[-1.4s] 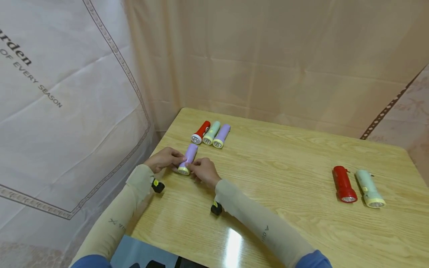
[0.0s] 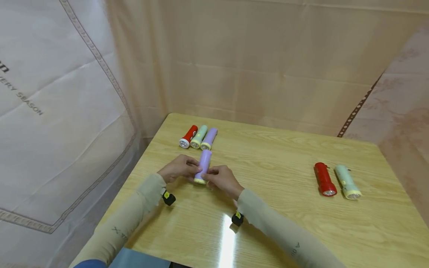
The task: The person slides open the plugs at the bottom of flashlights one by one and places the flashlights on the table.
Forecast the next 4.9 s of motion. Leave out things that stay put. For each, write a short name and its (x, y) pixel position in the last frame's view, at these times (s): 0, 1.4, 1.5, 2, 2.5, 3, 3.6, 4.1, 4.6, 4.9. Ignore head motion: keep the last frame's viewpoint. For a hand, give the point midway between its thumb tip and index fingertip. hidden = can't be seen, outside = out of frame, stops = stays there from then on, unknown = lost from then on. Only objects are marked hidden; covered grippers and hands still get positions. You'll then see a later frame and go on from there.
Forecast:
purple flashlight with yellow rim: (203, 166) (229, 169) (231, 170) (238, 173) (243, 176) stops
left hand: (202, 168) (227, 172) (229, 172) (236, 175) (241, 178) (245, 177) (244, 176) (244, 168) (245, 163) (245, 163)
right hand: (203, 176) (229, 178) (231, 179) (238, 181) (244, 184) (246, 185) (246, 181) stops

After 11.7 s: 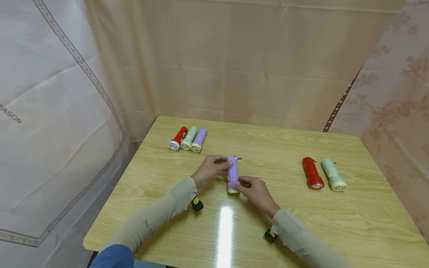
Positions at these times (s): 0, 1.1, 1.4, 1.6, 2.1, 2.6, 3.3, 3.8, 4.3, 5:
purple flashlight with yellow rim: (233, 175) (233, 176) (235, 174) (238, 172) (249, 170) (261, 167) (281, 166) (286, 166) (289, 166) (290, 167)
left hand: (232, 162) (233, 163) (235, 162) (238, 161) (248, 158) (261, 157) (279, 156) (286, 156) stops
right hand: (232, 182) (234, 183) (236, 182) (239, 181) (250, 178) (263, 175) (282, 173) (288, 172) (292, 174) (293, 173)

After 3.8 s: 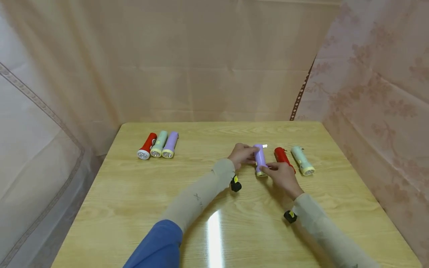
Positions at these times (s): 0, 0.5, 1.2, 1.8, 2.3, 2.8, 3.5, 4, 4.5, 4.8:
left hand: (259, 150) (263, 151) (262, 151) (262, 155) (264, 155) (263, 158) (256, 157) (249, 157) (240, 158) (234, 161)
right hand: (263, 166) (266, 166) (267, 165) (268, 165) (270, 164) (271, 162) (269, 158) (262, 157) (251, 162) (244, 167)

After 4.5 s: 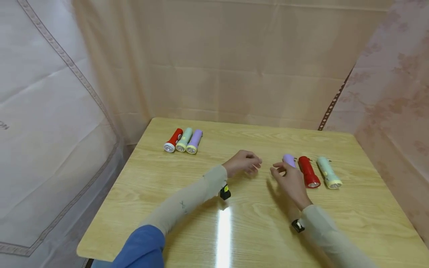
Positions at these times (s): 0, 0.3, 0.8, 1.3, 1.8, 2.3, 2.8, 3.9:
left hand: (262, 162) (255, 164) (247, 172) (238, 177) (235, 178) (226, 173) (203, 155) unknown
right hand: (273, 167) (265, 171) (255, 179) (248, 186) (245, 188) (238, 186) (227, 181) unknown

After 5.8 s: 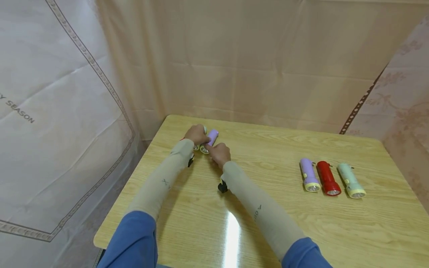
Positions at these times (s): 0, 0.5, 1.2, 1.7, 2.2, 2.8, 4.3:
purple flashlight with yellow rim: (210, 141) (211, 142) (212, 139) (210, 138) (209, 138) (211, 140) (224, 152)
left hand: (208, 140) (209, 141) (211, 139) (211, 136) (210, 136) (211, 136) (225, 150)
right hand: (208, 150) (208, 151) (209, 149) (209, 148) (208, 147) (211, 149) (225, 163)

